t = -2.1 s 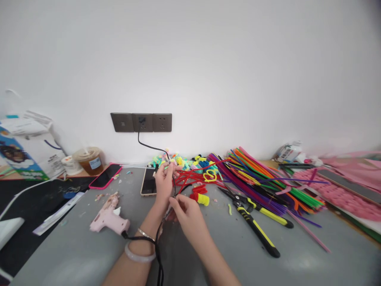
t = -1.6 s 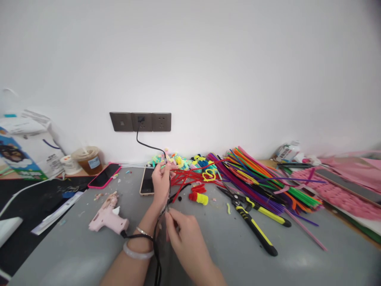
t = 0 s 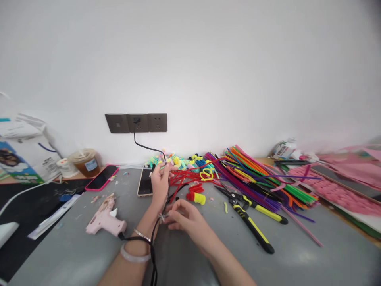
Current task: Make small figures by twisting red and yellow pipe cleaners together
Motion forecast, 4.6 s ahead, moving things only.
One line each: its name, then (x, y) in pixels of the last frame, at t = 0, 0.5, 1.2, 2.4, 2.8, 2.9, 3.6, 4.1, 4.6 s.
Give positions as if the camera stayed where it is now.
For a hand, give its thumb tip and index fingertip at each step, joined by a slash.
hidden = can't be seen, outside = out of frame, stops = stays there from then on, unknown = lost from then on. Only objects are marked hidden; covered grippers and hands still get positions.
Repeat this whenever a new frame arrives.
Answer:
black power cord: (157, 222) (159, 223) (159, 221) (157, 224) (159, 220) (159, 219) (159, 216) (162, 213) (162, 211)
bundle of multicolored pipe cleaners: (257, 180) (257, 180) (257, 180) (257, 180) (257, 180) (257, 180) (256, 173) (254, 176) (260, 175)
small pale pink scrap: (163, 218) (163, 219) (184, 203) (126, 175) (125, 171) stops
right hand: (168, 210)/(175, 213) (160, 213)/(168, 222) (181, 205)/(189, 202) (125, 176)/(122, 176) (168, 169)/(162, 168) (177, 173)/(171, 172) (237, 187)/(250, 166) (235, 171)/(236, 171) (269, 150)/(268, 147)

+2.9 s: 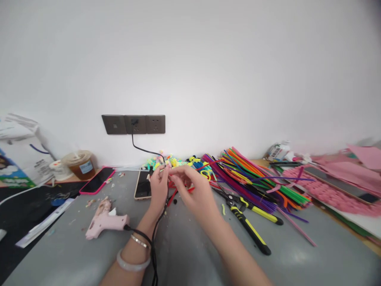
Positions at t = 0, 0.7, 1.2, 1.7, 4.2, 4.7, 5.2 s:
black power cord: (157, 223) (156, 220) (159, 217) (160, 215) (160, 213) stops
bundle of multicolored pipe cleaners: (254, 182) (252, 174) (250, 178) (256, 177) (240, 172) (237, 149) (220, 157)
right hand: (176, 176)/(170, 175) (234, 188)/(247, 168) (232, 172)/(233, 173) (265, 152)/(264, 149) (235, 170)/(236, 167) (245, 156)/(240, 144) (226, 166)/(218, 154)

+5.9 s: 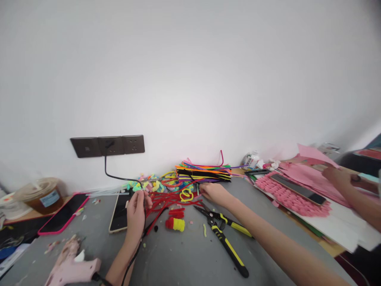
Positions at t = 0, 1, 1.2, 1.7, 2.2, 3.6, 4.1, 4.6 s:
black power cord: (137, 250) (137, 250) (137, 251) (138, 251) (136, 255) (227, 214) (248, 207) (224, 222)
black and yellow pliers: (223, 232) (241, 221) (240, 212) (216, 194) (220, 195) stops
left hand: (143, 191)/(147, 196) (143, 191)/(147, 196) (144, 191)/(149, 197) (143, 192)/(149, 197) (143, 192)/(148, 198) (152, 195)/(155, 199) (137, 189)/(137, 193) (124, 174)/(125, 178)
right hand: (204, 192)/(202, 195) (248, 233)/(237, 212) (246, 222)/(236, 204) (219, 205)/(212, 200) (199, 253)/(192, 228) unknown

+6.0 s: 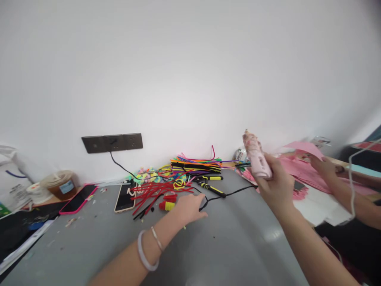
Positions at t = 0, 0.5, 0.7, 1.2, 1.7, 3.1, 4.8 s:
pink hot glue gun: (256, 155) (240, 179) (233, 188) (219, 210) (232, 197) (255, 198) (235, 192)
black power cord: (205, 200) (226, 179) (217, 171) (192, 147) (193, 158) (203, 211) (174, 232)
left hand: (207, 217)/(205, 200) (219, 194)/(218, 198) (214, 171)/(211, 174) (193, 145)/(192, 147) (193, 162)/(194, 157) (184, 180)/(181, 198) (113, 192)/(115, 197)

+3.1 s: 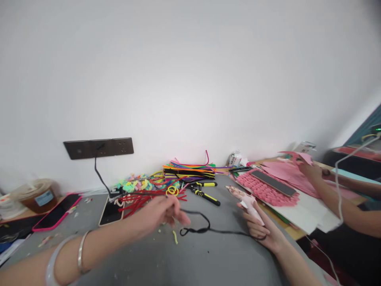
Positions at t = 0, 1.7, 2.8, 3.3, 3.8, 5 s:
pink hot glue gun: (249, 207) (229, 200) (226, 199) stops
black power cord: (196, 222) (164, 247) (160, 218) (166, 160) (162, 168) (182, 169)
left hand: (175, 191)/(172, 211) (97, 203)/(99, 209) (125, 233)/(125, 235) (135, 169)/(137, 167) (130, 175)/(127, 176) (202, 197)/(200, 195)
right hand: (253, 203)/(241, 205) (228, 196)/(234, 204) (196, 204)/(195, 205) (194, 161)/(195, 165) (198, 167)/(198, 168) (219, 198)/(225, 212)

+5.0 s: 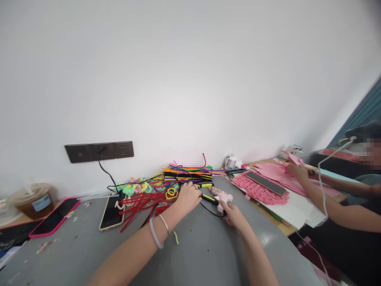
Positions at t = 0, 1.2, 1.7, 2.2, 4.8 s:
pink hot glue gun: (223, 198) (233, 199) hidden hidden (222, 197)
black and yellow pliers: (204, 192) (213, 162) (187, 158) (147, 243) (199, 216)
left hand: (201, 199)/(198, 197) (213, 175)/(214, 171) (179, 175)/(188, 171) (141, 233)/(152, 232) unknown
right hand: (217, 199)/(223, 212) (227, 201)/(230, 214) unknown

